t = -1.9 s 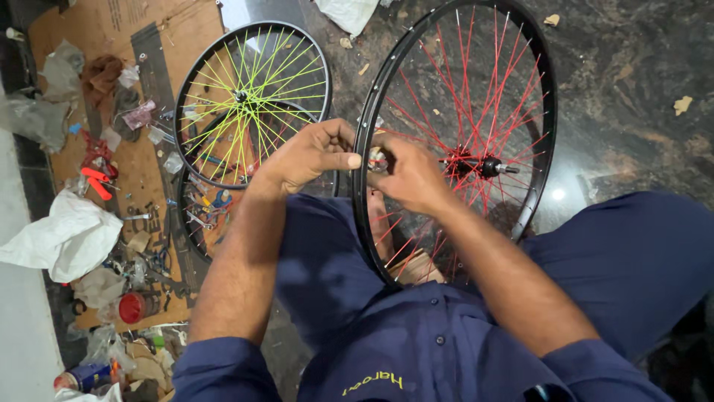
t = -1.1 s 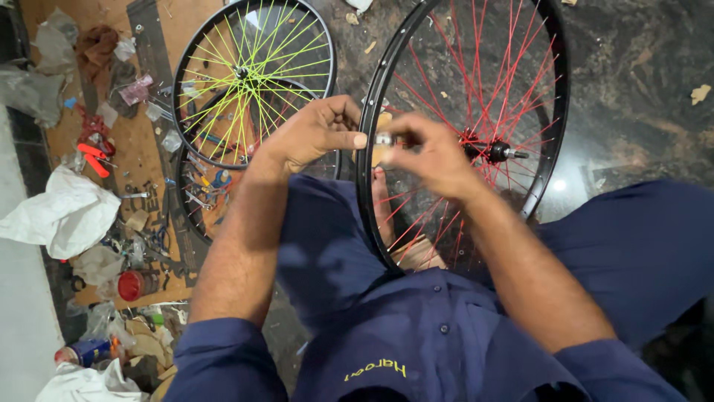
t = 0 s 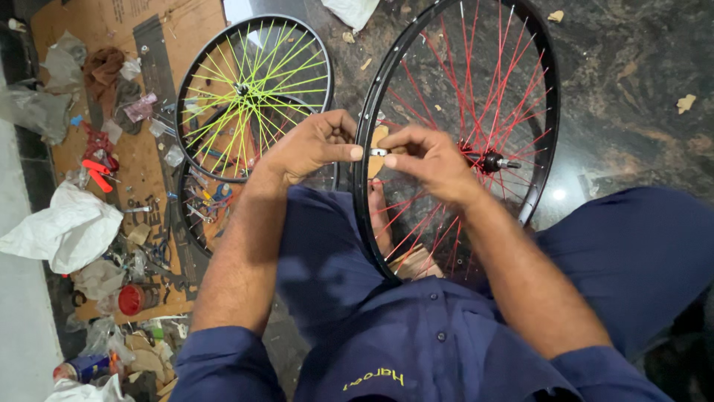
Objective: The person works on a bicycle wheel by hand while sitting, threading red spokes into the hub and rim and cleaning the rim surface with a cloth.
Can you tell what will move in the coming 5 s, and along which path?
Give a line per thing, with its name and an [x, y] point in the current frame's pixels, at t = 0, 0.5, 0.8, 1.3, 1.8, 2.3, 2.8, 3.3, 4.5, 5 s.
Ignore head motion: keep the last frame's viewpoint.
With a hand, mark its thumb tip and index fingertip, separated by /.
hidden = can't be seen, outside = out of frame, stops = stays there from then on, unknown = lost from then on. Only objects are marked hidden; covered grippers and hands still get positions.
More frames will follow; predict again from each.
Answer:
black bicycle wheel with red spokes: [463, 150] [464, 147] [460, 147] [456, 147] [464, 143] [482, 139] [468, 139] [455, 141] [494, 143] [497, 144]
round silver spoke wrench: [379, 152] [381, 153] [374, 149] [370, 195] [376, 190] hidden hidden hidden [423, 169] [403, 154]
left hand: [360, 152]/[358, 138] [362, 151]/[359, 139] [358, 151]/[357, 139] [354, 124]/[354, 127] [357, 132]/[360, 127] [390, 138]/[409, 139] [387, 128]/[431, 139] [437, 169]/[437, 139] [388, 145]/[400, 122] [392, 149]/[400, 125]
right hand: [381, 165]/[381, 141] [368, 164]/[385, 149] [381, 158]/[379, 142] [374, 210]/[377, 196] [377, 201]/[379, 190] [398, 207]/[401, 198] [413, 217]/[414, 206] [432, 214]/[430, 199] [421, 188]/[428, 174] [409, 149]/[402, 150]

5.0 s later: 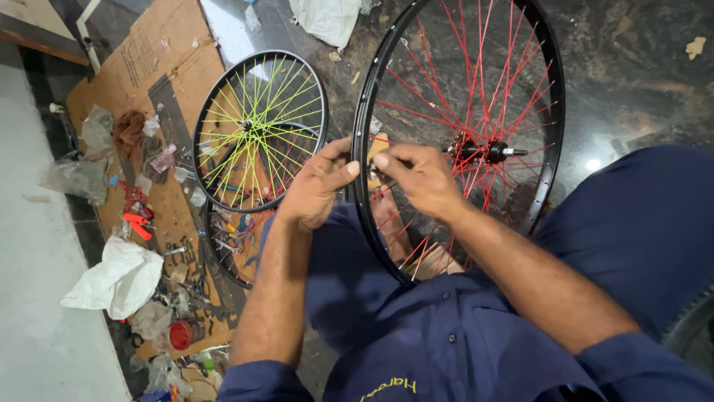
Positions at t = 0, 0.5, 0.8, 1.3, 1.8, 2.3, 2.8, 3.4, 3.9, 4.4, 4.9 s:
round silver spoke wrench: [376, 166] [377, 169] [374, 168] [375, 169] [376, 170] [373, 170] [376, 168] [372, 166] [373, 207] [372, 204] [382, 161]
left hand: [359, 165]/[367, 139] [358, 165]/[368, 139] [355, 165]/[365, 139] [357, 164]/[368, 139] [356, 164]/[367, 138] [355, 165]/[366, 139] [355, 165]/[365, 138] [353, 164]/[364, 139] [348, 149]/[359, 140] [350, 152]/[361, 145] [346, 150]/[353, 148]
right hand: [379, 161]/[375, 163] [368, 185]/[365, 157] [368, 180]/[377, 165] [367, 183]/[371, 160] [369, 188]/[365, 159] [365, 184]/[373, 164] [369, 186]/[366, 162] [376, 182]/[366, 162] [379, 215]/[378, 211] [376, 214]/[377, 210] [387, 176]/[388, 164]

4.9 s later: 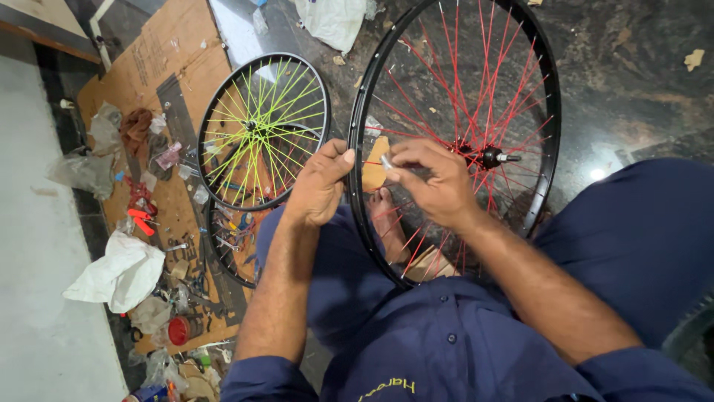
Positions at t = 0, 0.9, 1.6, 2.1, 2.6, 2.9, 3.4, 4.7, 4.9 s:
round silver spoke wrench: [386, 163] [375, 165] [373, 157] stops
right hand: [390, 178]/[391, 166] [365, 175]/[376, 160] [375, 177]/[377, 154] [379, 169]/[376, 151] [378, 167]/[378, 157] [368, 175]/[370, 152] [373, 176]/[376, 155] [368, 183]/[365, 144] [370, 185]/[366, 145]

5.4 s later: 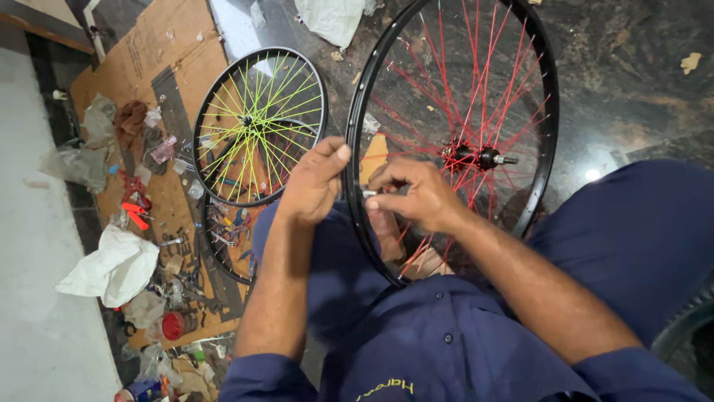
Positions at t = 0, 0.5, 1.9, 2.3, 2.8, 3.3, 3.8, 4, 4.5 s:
round silver spoke wrench: [369, 194] [372, 198] [428, 164] [382, 168] [377, 181] [371, 192] [381, 198] [381, 200] [374, 199]
left hand: [343, 147]/[351, 142] [343, 159]/[357, 146] [364, 134]/[383, 139] [348, 163]/[366, 158] [341, 180]/[343, 121] [351, 192]/[361, 154] [358, 199]/[368, 167] [356, 166]/[353, 121] [368, 130]/[348, 92]
right hand: [374, 203]/[374, 188] [376, 208]/[377, 193] [427, 182]/[441, 165] [376, 183]/[389, 169] [376, 196]/[383, 181] [376, 196]/[378, 184] [373, 205]/[379, 189] [386, 212]/[382, 191] [380, 213]/[377, 198]

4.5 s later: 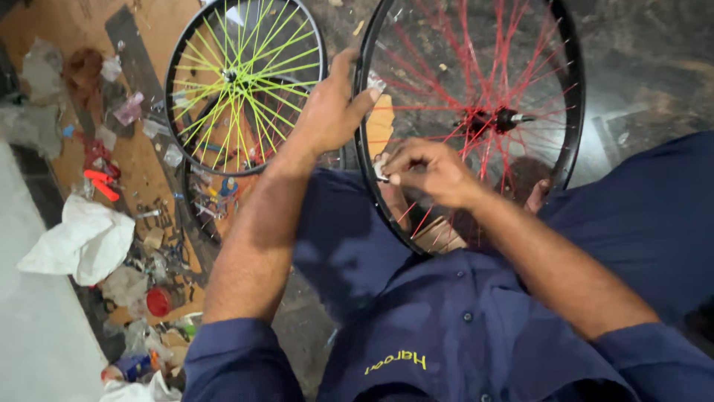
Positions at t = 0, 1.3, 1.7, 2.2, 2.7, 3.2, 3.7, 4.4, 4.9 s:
round silver spoke wrench: [382, 168] [384, 172] [383, 171] [383, 170] [383, 185] [386, 173] [399, 120] [379, 128] [377, 129]
left hand: [373, 94]/[352, 51] [368, 94]/[349, 51] [369, 93]/[351, 51] [368, 95]/[350, 52] [357, 90]/[352, 66] [357, 123]/[360, 75] [360, 121]/[365, 84] [358, 130]/[366, 93] [359, 130]/[366, 95]
right hand: [389, 182]/[385, 167] [380, 187]/[383, 168] [381, 183]/[382, 168] [384, 187]/[382, 162] [389, 197]/[384, 180] [391, 186]/[392, 175] [400, 136]/[404, 120] [371, 139]/[382, 119] [372, 143]/[378, 121]

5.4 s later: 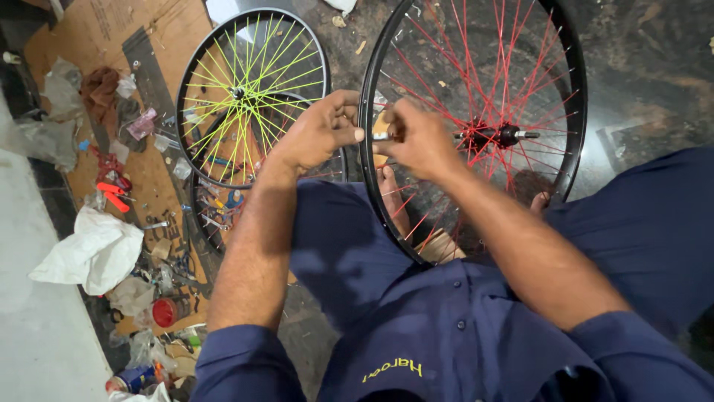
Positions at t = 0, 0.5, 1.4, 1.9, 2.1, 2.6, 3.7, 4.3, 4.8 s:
round silver spoke wrench: [380, 135] [379, 136] [378, 135] [380, 136] [378, 133] [379, 138] [377, 132] [379, 179] [391, 147]
left hand: [362, 138]/[370, 105] [360, 137]/[368, 103] [361, 140]/[368, 106] [360, 138]/[367, 104] [360, 139]/[365, 104] [359, 137]/[365, 104] [359, 137]/[364, 105] [357, 118]/[364, 104] [357, 137]/[358, 128]
right hand: [374, 148]/[385, 129] [376, 150]/[379, 127] [374, 150]/[382, 133] [376, 151]/[381, 127] [374, 148]/[383, 130] [369, 147]/[373, 125] [374, 145]/[380, 130] [381, 188]/[382, 181] [393, 158]/[396, 143]

